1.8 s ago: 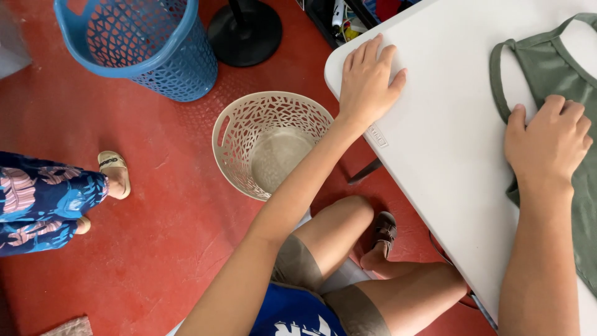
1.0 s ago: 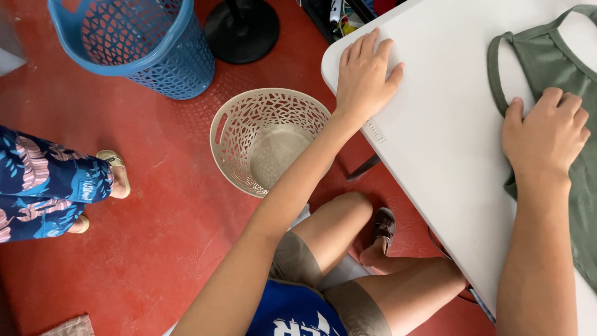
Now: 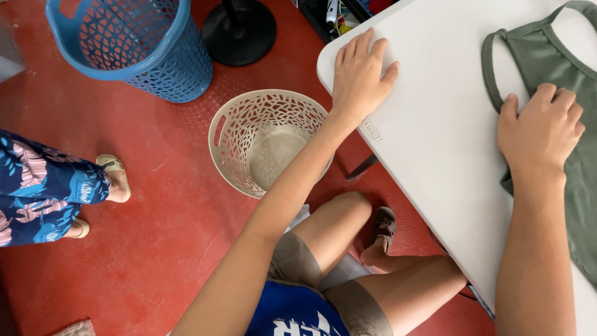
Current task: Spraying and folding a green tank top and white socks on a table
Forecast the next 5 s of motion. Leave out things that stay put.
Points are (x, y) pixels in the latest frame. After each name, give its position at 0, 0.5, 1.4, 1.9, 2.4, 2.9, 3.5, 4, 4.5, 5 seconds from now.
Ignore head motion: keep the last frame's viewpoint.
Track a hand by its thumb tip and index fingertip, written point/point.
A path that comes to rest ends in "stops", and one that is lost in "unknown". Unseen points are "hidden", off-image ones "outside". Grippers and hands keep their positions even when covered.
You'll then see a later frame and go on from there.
green tank top: (576, 93) (576, 93) outside outside outside outside outside outside outside outside
left hand: (394, 64)/(384, 43) (507, 131)/(516, 113) (521, 183)/(523, 190) (569, 188)/(572, 187) outside outside outside (588, 176)/outside (592, 145)/outside outside
right hand: (515, 99)/(543, 101) (552, 99)/(558, 92) outside outside outside outside outside outside outside outside

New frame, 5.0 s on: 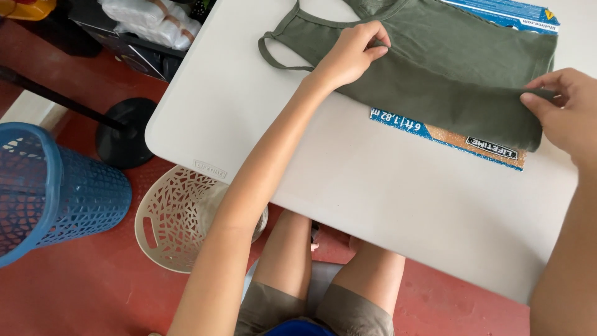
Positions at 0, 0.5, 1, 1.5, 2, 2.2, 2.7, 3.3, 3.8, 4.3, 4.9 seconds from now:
green tank top: (438, 70) (437, 66) (434, 67) (436, 65) (433, 61) (435, 63) (439, 58) (432, 62) stops
left hand: (382, 48)/(384, 52) (319, 85)/(317, 64) (259, 51)/(279, 53) (336, 30)/(341, 30) (388, 45)/(382, 48) (392, 43)/(386, 43) (402, 84)/(415, 58) (286, 22)/(291, 18) (259, 36)/(260, 35) (261, 26)/(263, 35) (269, 32)/(263, 36)
right hand: (526, 93)/(529, 88) (522, 89)/(525, 83) (521, 91)/(521, 84) (525, 83)/(530, 85) (535, 89)/(535, 86) (537, 91)/(541, 86) (466, 96)/(479, 65) (462, 96)/(478, 65) stops

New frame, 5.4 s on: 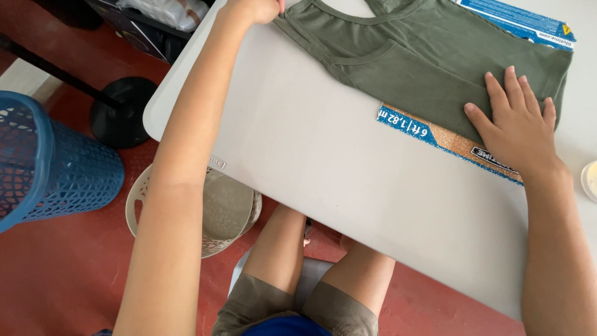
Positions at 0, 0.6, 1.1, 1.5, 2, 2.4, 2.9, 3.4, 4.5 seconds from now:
green tank top: (440, 62) (443, 62) (443, 63) (443, 63) (441, 72) (442, 75) (438, 79) stops
right hand: (469, 104)/(488, 75) (471, 104)/(489, 75) (475, 102)/(493, 72) (494, 97)/(507, 75) (565, 62)/(565, 40) (556, 58)/(550, 56) (532, 118)/(522, 114) (505, 88)/(510, 63) (546, 93)/(558, 100)

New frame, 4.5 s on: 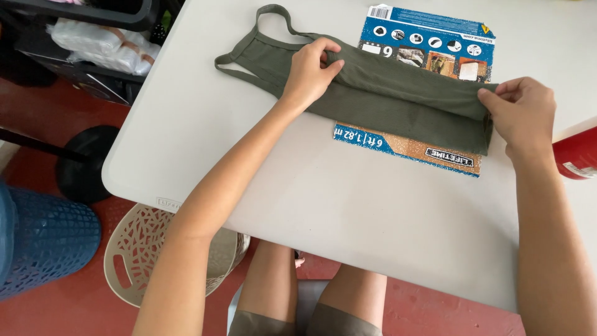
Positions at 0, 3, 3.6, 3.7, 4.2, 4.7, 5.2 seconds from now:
green tank top: (382, 91) (373, 85) stops
left hand: (342, 62)/(340, 52) (261, 20)/(270, 16) (219, 37)/(228, 36) (207, 48)/(226, 52) (216, 48)/(221, 49) (253, 32)/(264, 25) (232, 47)/(233, 45)
right hand: (483, 91)/(495, 95) (400, 109)/(414, 74) stops

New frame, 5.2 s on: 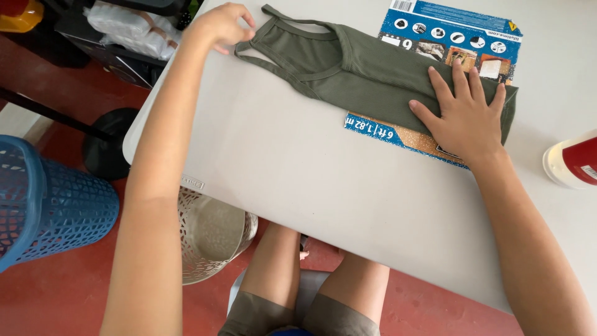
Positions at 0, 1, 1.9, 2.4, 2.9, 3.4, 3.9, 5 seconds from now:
left hand: (252, 33)/(253, 32) (248, 29)/(254, 33) (246, 48)/(247, 26) (243, 46)/(250, 35) (236, 34)/(242, 26) (226, 29)/(240, 26) (243, 67)/(246, 51) (268, 13)/outside

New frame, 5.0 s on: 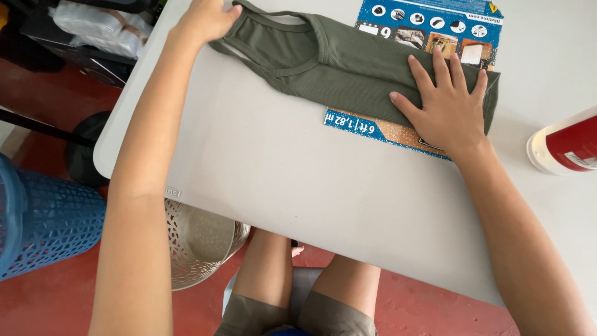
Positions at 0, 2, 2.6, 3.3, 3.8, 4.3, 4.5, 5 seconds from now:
green tank top: (366, 69) (396, 88) (413, 86) (414, 82) (405, 82) (404, 81) (402, 80) (417, 78)
left hand: (239, 6)/outside outside/(474, 6) (392, 61)/(398, 59) (361, 54)/(356, 61) (349, 52)/(337, 58) (350, 53)/(340, 45) (348, 54)/(351, 45) (370, 44)/(383, 31)
right hand: (394, 95)/(412, 58) (450, 68)/(461, 39) (455, 85)/(468, 53) (491, 81)/(500, 72) (428, 102)/(449, 63) (423, 105)/(446, 66) (419, 101)/(443, 62) (333, 139)/(320, 122)

